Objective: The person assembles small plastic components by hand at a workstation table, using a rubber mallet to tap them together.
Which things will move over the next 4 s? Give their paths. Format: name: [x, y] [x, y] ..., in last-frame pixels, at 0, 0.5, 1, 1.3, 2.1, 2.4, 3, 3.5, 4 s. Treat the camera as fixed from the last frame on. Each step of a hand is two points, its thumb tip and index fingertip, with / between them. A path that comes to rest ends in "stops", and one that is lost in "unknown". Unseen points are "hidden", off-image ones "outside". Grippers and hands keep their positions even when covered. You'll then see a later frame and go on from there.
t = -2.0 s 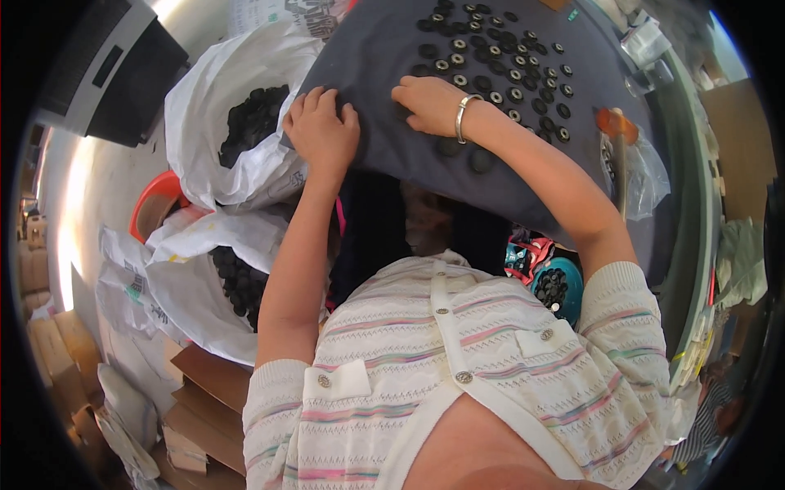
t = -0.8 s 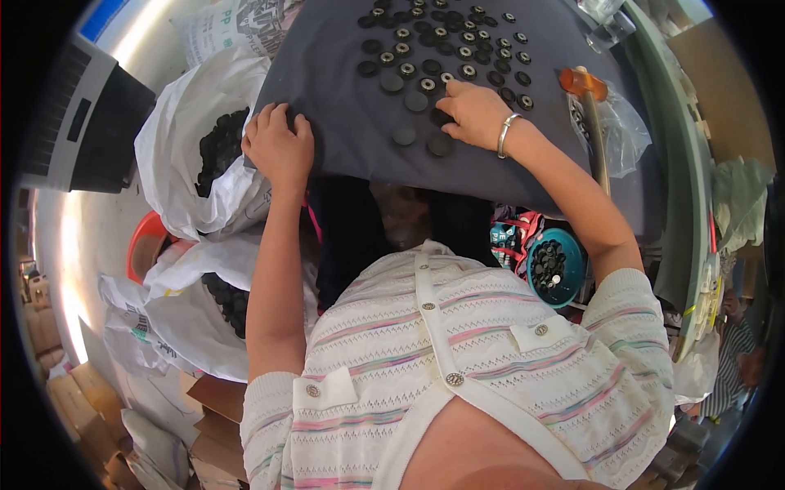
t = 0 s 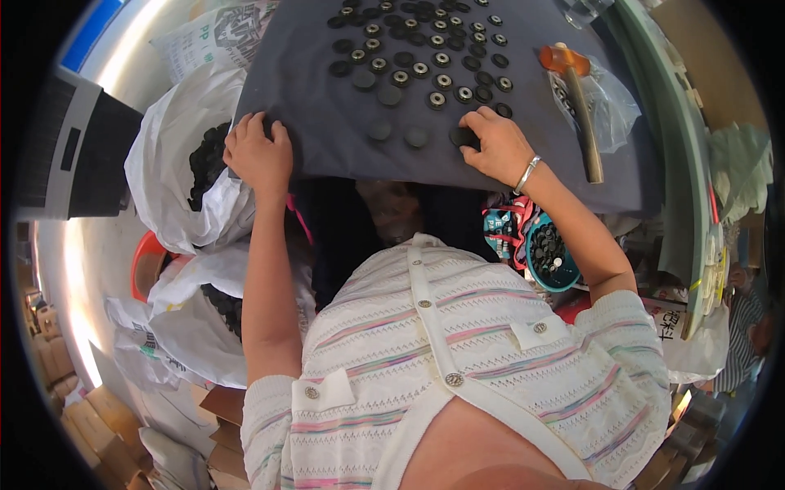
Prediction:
black round plastic cap: [464, 137] [443, 101] [434, 98] [437, 109] stops
black round plastic cap: hidden hidden hidden hidden hidden hidden [530, 123] [469, 89] [465, 91]
right hand: [467, 147]/[467, 126] [449, 111]/[441, 90] [438, 109]/[435, 95] [466, 96]/[466, 82] [479, 97]/[479, 88] [497, 95]/[496, 85] [522, 130]/[520, 110] [468, 98]/[465, 80] [462, 98]/[466, 88]

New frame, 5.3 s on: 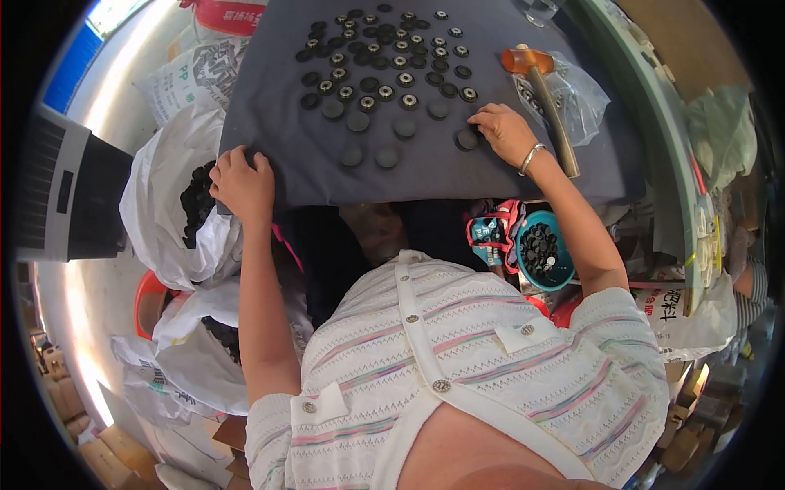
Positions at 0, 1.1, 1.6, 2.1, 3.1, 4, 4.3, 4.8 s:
black round plastic cap: hidden [494, 92] [470, 92] [477, 87] [478, 95] stops
black round plastic cap: hidden hidden hidden hidden [488, 73] [422, 101] [430, 106] [444, 113]
right hand: [478, 126]/[469, 118] [491, 96]/[491, 81] [473, 100]/[463, 84] [474, 91]/[476, 80] [487, 81]/[479, 66] [424, 110]/[419, 96] [369, 86]/[373, 78] [438, 59]/[436, 45]

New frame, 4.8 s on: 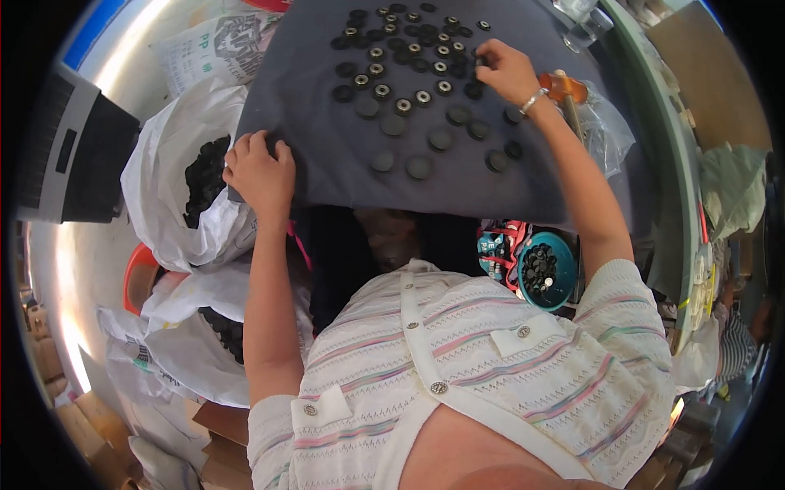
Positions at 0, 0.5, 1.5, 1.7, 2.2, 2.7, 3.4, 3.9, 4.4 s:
black round plastic cap: hidden [503, 92] [445, 86] [444, 85] [444, 85] hidden hidden hidden hidden
right hand: [478, 71]/[478, 56] [502, 97]/[497, 81] [449, 97]/[439, 76] [467, 88]/[467, 72] [479, 95]/[477, 77] [436, 98]/[421, 78] [359, 90]/[351, 80] [336, 104]/[324, 100] [319, 118]/[309, 108]

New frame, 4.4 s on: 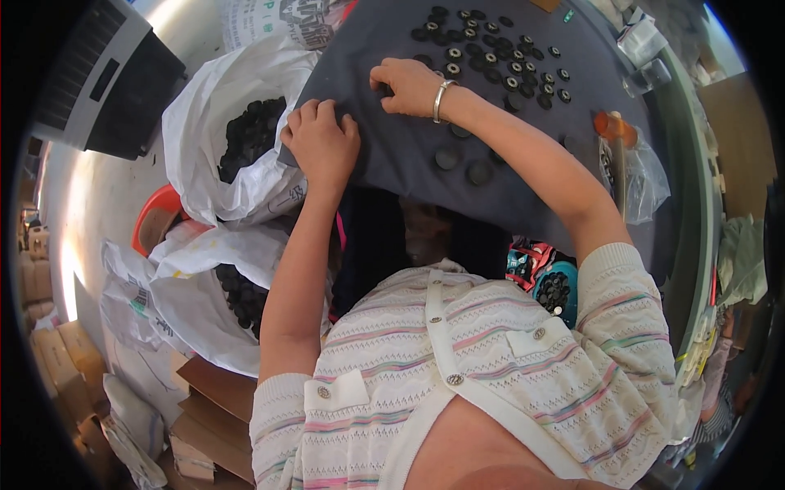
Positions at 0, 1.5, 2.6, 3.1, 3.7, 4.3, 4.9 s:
right hand: [388, 101]/[379, 88] [415, 65]/[415, 60] [444, 79]/[433, 64] [420, 68]/[418, 61] [424, 35]/[413, 32] [409, 41]/[400, 30] [408, 46]/[397, 30]

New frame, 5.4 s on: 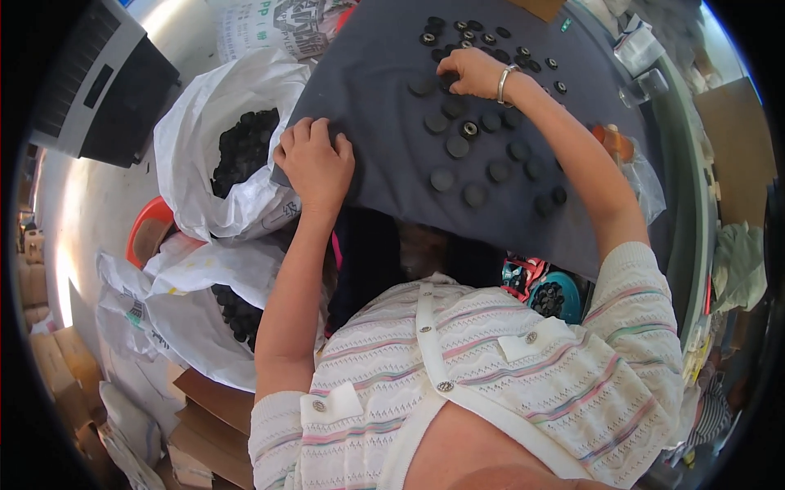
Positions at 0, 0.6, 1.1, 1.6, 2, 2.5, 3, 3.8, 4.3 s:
black round plastic cap: hidden hidden hidden hidden [477, 79] [470, 64] [449, 63] [456, 65] [456, 65]
right hand: [455, 89]/[440, 71] [471, 67]/[473, 58] [478, 83]/[475, 70] [468, 82]/[468, 70] [471, 90]/[468, 76] [473, 73]/[463, 55] [452, 69]/[442, 55] [477, 87]/[471, 73] [481, 95]/[471, 77]

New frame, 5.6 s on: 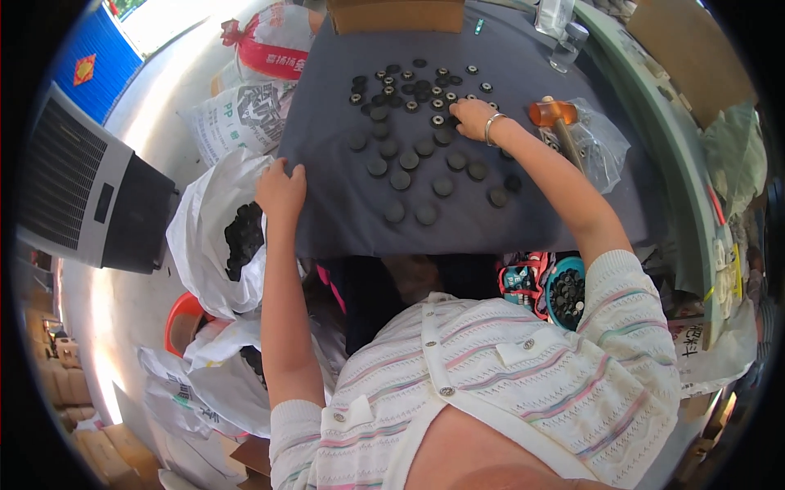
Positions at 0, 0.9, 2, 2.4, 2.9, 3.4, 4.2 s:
black round plastic cap: hidden hidden hidden [464, 129] [445, 122] [430, 121] [428, 123]
left hand: [297, 168]/[284, 162] [304, 144]/[283, 146] stops
right hand: [461, 123]/[457, 115] [466, 142]/[464, 128] [441, 127]/[432, 117] [465, 134]/[459, 122] [449, 124]/[438, 111] [432, 124]/[430, 115] [485, 139]/[482, 127]

